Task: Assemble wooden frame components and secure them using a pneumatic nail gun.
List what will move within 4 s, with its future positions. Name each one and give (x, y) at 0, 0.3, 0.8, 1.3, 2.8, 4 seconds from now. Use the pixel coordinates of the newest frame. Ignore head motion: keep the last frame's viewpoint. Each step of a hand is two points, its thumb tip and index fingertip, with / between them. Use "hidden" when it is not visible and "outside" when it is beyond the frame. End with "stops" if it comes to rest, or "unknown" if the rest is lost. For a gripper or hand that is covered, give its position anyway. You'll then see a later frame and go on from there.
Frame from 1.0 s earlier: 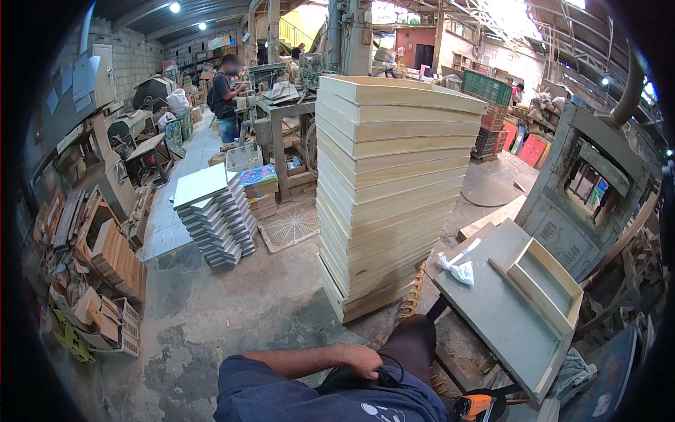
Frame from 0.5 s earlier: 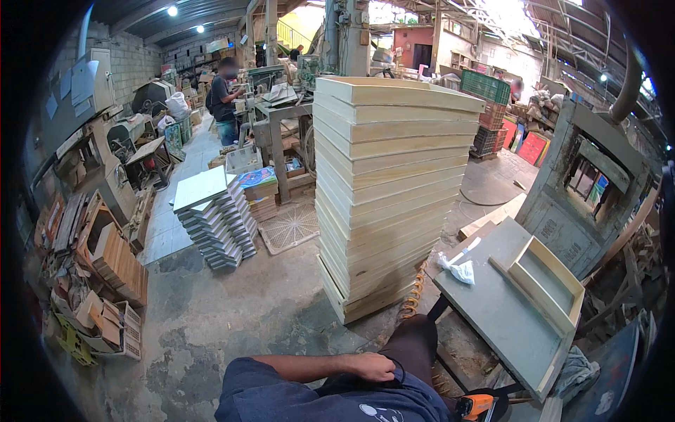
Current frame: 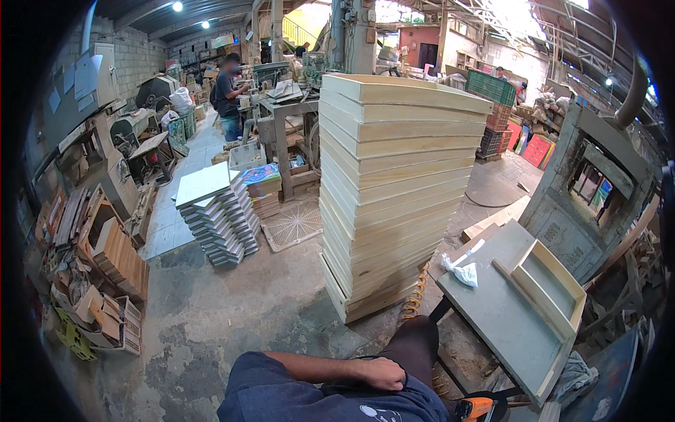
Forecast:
orange pneumatic nail gun: (479, 410) (478, 410) (478, 410) (473, 416) (461, 417) (533, 357)
left hand: (398, 386)/(392, 382) (399, 385)/(393, 379) (389, 390)/(400, 378) (389, 391)/(400, 379) (445, 361)/(441, 358) (434, 368)/(431, 365)
right hand: outside outside outside outside outside (527, 376)/(536, 359)

